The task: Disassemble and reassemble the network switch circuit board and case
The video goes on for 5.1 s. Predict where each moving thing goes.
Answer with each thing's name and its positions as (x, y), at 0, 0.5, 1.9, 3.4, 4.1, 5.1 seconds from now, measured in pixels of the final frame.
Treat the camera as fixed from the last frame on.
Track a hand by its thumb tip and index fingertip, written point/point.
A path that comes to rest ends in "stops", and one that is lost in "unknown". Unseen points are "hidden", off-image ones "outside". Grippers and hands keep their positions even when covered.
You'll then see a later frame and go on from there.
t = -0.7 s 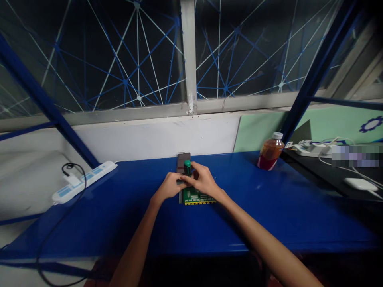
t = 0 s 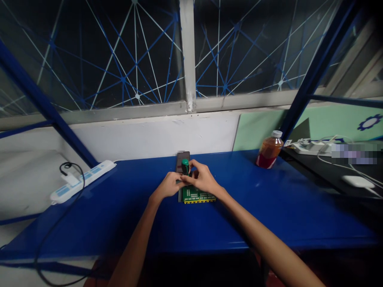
green and black screwdriver: (186, 167) (199, 156) (220, 174) (217, 171) stops
switch circuit board on black base plate: (197, 194) (198, 193) (198, 195) (196, 188) (194, 184) (192, 183)
left hand: (190, 182)/(189, 186) (190, 183)/(192, 184) (183, 186)/(187, 185) (185, 187)/(186, 188) (178, 191)/(176, 199) (178, 185)/(173, 197)
right hand: (184, 177)/(189, 172) (196, 162)/(202, 162) (224, 171)/(226, 166) (210, 189)/(215, 189) (208, 184)/(215, 190) (203, 191)/(204, 178)

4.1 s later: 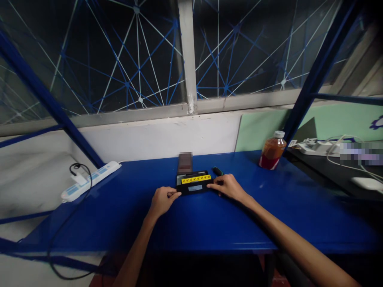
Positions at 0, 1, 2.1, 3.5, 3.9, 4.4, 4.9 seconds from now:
black switch case cover: (192, 174) (192, 174) (192, 174) (192, 174) (199, 172) stops
left hand: (180, 191)/(178, 199) (180, 186)/(175, 197) (185, 194)/(178, 194) (184, 193)/(177, 196) (198, 192)/(195, 177) (204, 194)/(199, 177) (204, 195)/(199, 177)
right hand: (209, 185)/(216, 191) (204, 192)/(205, 179) (206, 191)/(208, 181) (208, 190)/(212, 183) (209, 190)/(211, 181) (210, 189)/(213, 184) (210, 189)/(217, 188)

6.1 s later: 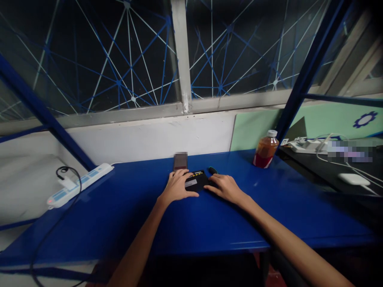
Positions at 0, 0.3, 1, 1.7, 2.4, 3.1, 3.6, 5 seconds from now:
left hand: (199, 196)/(194, 175) (180, 199)/(180, 179) (181, 198)/(178, 181) (180, 197)/(179, 181) (180, 198)/(180, 181) (180, 197)/(179, 181) (180, 196)/(180, 179) (179, 194)/(179, 179)
right hand: (206, 186)/(210, 183) (206, 188)/(205, 173) (205, 188)/(204, 176) (205, 189)/(204, 177) (205, 188)/(205, 182) (200, 194)/(197, 175) stops

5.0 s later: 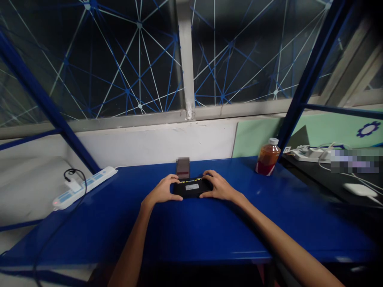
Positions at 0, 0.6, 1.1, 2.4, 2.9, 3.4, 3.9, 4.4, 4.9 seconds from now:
left hand: (181, 199)/(182, 184) (182, 200)/(182, 186) (183, 201)/(182, 185) (180, 205)/(181, 189) (178, 205)/(179, 188) (178, 205)/(180, 189) (179, 207)/(180, 189) (179, 205)/(180, 188) (182, 206)/(184, 187)

